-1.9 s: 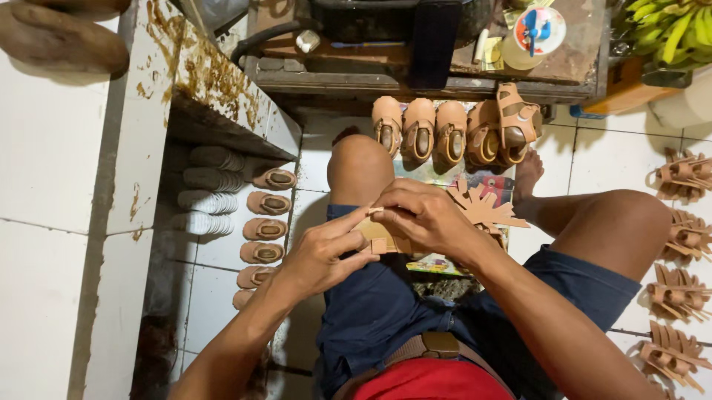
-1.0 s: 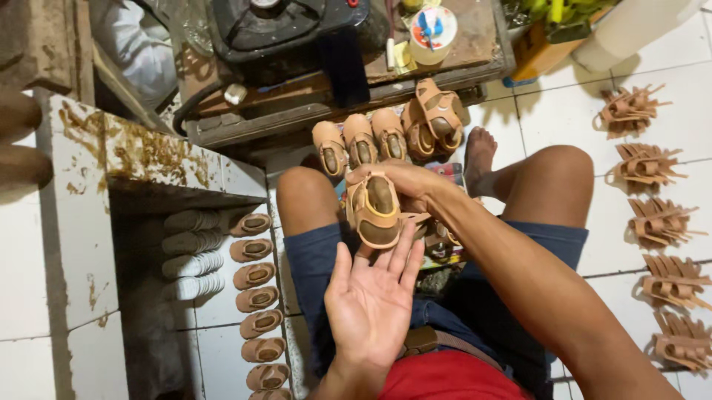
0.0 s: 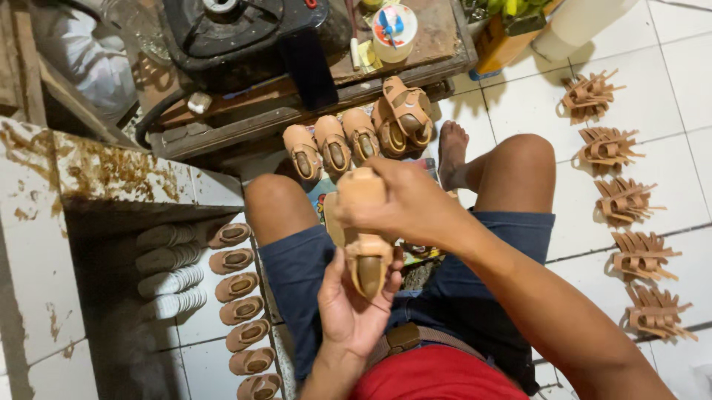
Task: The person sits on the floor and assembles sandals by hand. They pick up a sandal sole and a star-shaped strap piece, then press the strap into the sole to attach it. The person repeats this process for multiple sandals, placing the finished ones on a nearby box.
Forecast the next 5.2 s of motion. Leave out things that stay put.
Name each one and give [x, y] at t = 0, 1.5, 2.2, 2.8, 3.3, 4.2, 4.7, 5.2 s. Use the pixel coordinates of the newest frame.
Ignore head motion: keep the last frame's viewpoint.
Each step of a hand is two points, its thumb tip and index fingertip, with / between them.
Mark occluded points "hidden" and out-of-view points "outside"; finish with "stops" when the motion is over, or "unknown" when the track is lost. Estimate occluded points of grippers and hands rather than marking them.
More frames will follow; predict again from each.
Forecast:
tan sandal on a last: [365, 233] [318, 258] [346, 212] [346, 220] [344, 232] [362, 240] [391, 226] [395, 306]
left hand: [339, 254]/[370, 243] [303, 282]/[290, 274] [321, 256]/[310, 209] [308, 240]/[285, 196] [304, 217]/[343, 208] [328, 219]/[360, 214] [393, 262]/[350, 204] [373, 301]/[390, 274]
right hand: [347, 213]/[363, 192] [317, 274]/[310, 266] [359, 243]/[348, 209] [371, 263]/[371, 210] [399, 245]/[391, 222] [372, 280]/[386, 224] [407, 248]/[397, 211] [408, 297]/[393, 263]

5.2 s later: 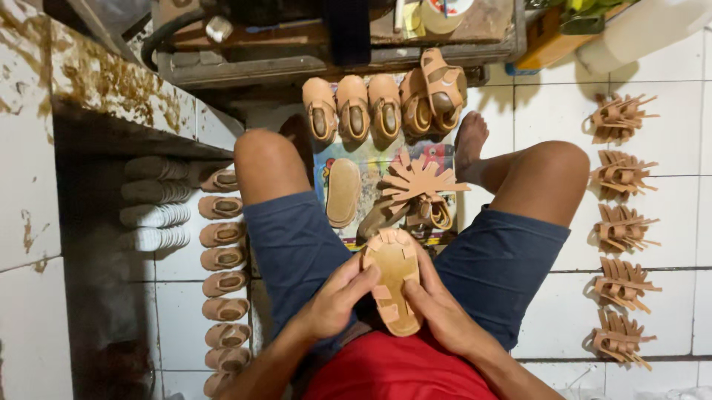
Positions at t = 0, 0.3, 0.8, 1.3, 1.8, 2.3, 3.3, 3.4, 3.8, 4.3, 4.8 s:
tan sandal on a last: [394, 280] [397, 302] [399, 312] [410, 307] [373, 208] [363, 141] [407, 93] stops
wooden shoe last: [376, 219] [376, 219] [376, 219] [376, 219] [376, 219] [376, 219] [372, 224] [373, 222] [380, 248] [423, 218] [385, 158]
tan oval insole: [343, 191] [343, 191] [343, 191] [343, 191] [343, 191] [343, 186] [343, 177] [343, 178] [343, 183] [318, 148] [364, 119]
left hand: [379, 269]/[399, 246] [387, 303]/[403, 276] [397, 296]/[397, 286] [403, 287]/[413, 274] [365, 224]/[360, 179] [371, 142]/[351, 109] [352, 190]/[327, 156] [350, 189]/[324, 158] [351, 189]/[323, 164] [328, 148]/[340, 156] [416, 202]/[359, 144]
right hand: [414, 272]/[403, 236] [417, 279]/[396, 250] [418, 297]/[402, 273] [436, 278]/[418, 261] [431, 217]/[425, 203] [470, 182]/[470, 168] [350, 226]/[360, 206] [355, 224]/[359, 216] [401, 255]/[383, 228] [447, 240]/[433, 203] [399, 207]/[420, 159]

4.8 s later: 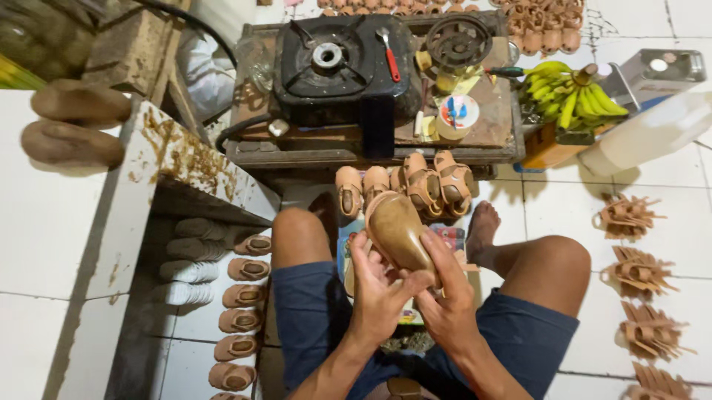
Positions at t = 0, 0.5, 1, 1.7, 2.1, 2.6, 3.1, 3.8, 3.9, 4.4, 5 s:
wooden shoe last: [400, 236] [425, 267] [419, 270] [402, 259] [368, 259] [451, 317] [438, 313] [424, 267] [432, 271] [434, 280] [380, 238]
tan oval insole: [384, 203] [415, 221] [408, 226] [395, 221] [383, 255] hidden hidden [422, 219] [431, 222] [429, 227] hidden
star-shaped tan strap piece: [458, 262] [458, 262] [458, 262] [458, 262] [458, 262] [440, 255] [659, 176] [467, 286] [478, 277] [477, 283] [481, 270]
left hand: [423, 272]/[379, 222] [446, 313]/[406, 221] [436, 319]/[400, 225] [410, 287]/[380, 223] [373, 271]/[355, 233] [452, 357]/[461, 288] [440, 344]/[464, 293] [444, 316]/[408, 221] [452, 324]/[416, 226] [446, 331]/[418, 232] [380, 248]/[362, 205]
right hand: [410, 277]/[428, 237] [440, 303]/[461, 274] [432, 307]/[459, 278] [422, 309]/[445, 272] [453, 311]/[457, 292] [447, 267]/[450, 267] [665, 237]/[653, 236] [434, 309]/[459, 279] [442, 311]/[471, 285] [443, 316]/[471, 287] [503, 286]/[505, 284]

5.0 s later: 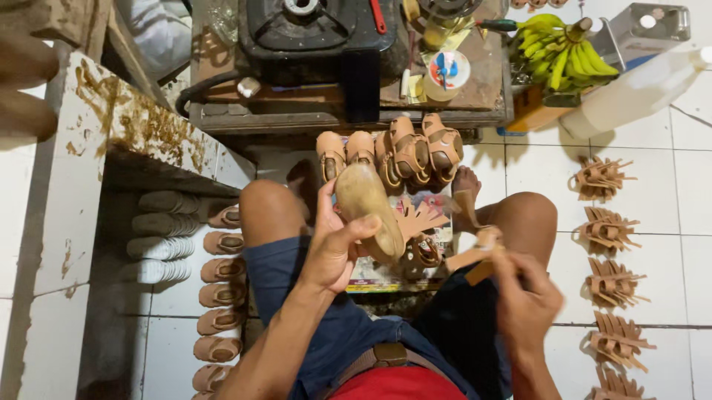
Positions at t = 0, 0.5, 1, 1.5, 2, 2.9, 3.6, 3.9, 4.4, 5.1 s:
wooden shoe last: [369, 211] [395, 263] [400, 267] [406, 328] [406, 375] outside outside outside stops
star-shaped tan strap piece: [476, 242] [394, 231] [415, 224] [428, 281] [420, 321] [414, 350] [414, 348] [409, 348] stops
left hand: [372, 223]/[349, 176] [390, 255]/[392, 237] [415, 276]/[416, 252] [422, 345]/[415, 280] [416, 399]/[416, 343] outside/[413, 361] outside/[396, 354] [400, 389]/[394, 353] stops
right hand: [495, 256]/[497, 254] [412, 278]/[424, 272] [406, 291]/[434, 280] [428, 303]/[426, 292] [419, 348]/[417, 340] [414, 385]/[407, 359] [412, 391]/[407, 366] [412, 390]/[407, 363] [413, 384]/[403, 358] [418, 386]/[404, 346]

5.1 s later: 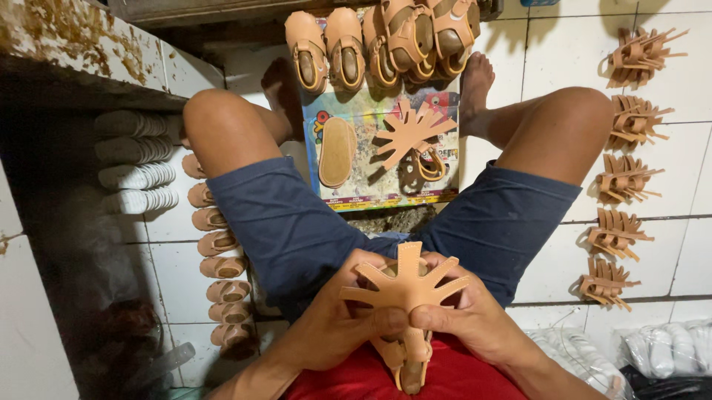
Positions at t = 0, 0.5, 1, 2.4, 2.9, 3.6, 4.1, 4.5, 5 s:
wooden shoe last: [411, 350] [410, 348] [411, 348] [411, 342] [411, 345] [411, 342] [412, 343] [393, 343] [389, 339]
star-shaped tan strap piece: [406, 291] [406, 290] [408, 290] [408, 287] [405, 287] [405, 288] [405, 288] [378, 302] [371, 303]
left hand: [397, 318]/[392, 277] [400, 319]/[391, 277] [405, 324]/[393, 277] [402, 315]/[392, 275] [401, 315]/[390, 276] [399, 317]/[391, 276] [398, 316]/[390, 276] [372, 331]/[364, 281] [370, 327]/[361, 277]
right hand: [420, 313]/[404, 269] [417, 312]/[404, 267] [413, 311]/[403, 287] [415, 309]/[401, 275] [416, 308]/[398, 273] [413, 308]/[397, 270] [415, 307]/[397, 269] [407, 322]/[398, 280] [408, 307]/[400, 304]

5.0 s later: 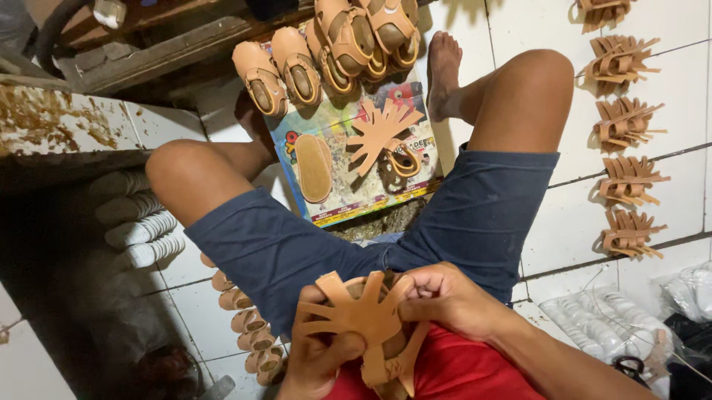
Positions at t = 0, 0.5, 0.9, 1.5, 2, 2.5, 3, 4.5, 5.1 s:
wooden shoe last: [385, 348] [403, 345] [403, 350] [403, 351] [401, 351] [387, 349] [383, 352] [392, 341] [425, 328]
star-shaped tan strap piece: [362, 314] [387, 295] [383, 295] [386, 294] [385, 300] [359, 320] [355, 322] [403, 299] [446, 289]
left hand: [360, 342]/[348, 290] [381, 324]/[371, 284] [384, 332]/[370, 288] [382, 325]/[370, 283] [380, 332]/[365, 294] [355, 345]/[340, 288] [345, 349]/[332, 292] [387, 339]/[391, 282] [388, 302]/[390, 303]
right hand: [401, 311]/[392, 309] [405, 314]/[394, 280] [403, 311]/[393, 287] [404, 312]/[391, 284] [404, 320]/[390, 271] [399, 317]/[391, 310] [399, 308]/[397, 315] [414, 325]/[392, 286] [464, 303]/[437, 266]

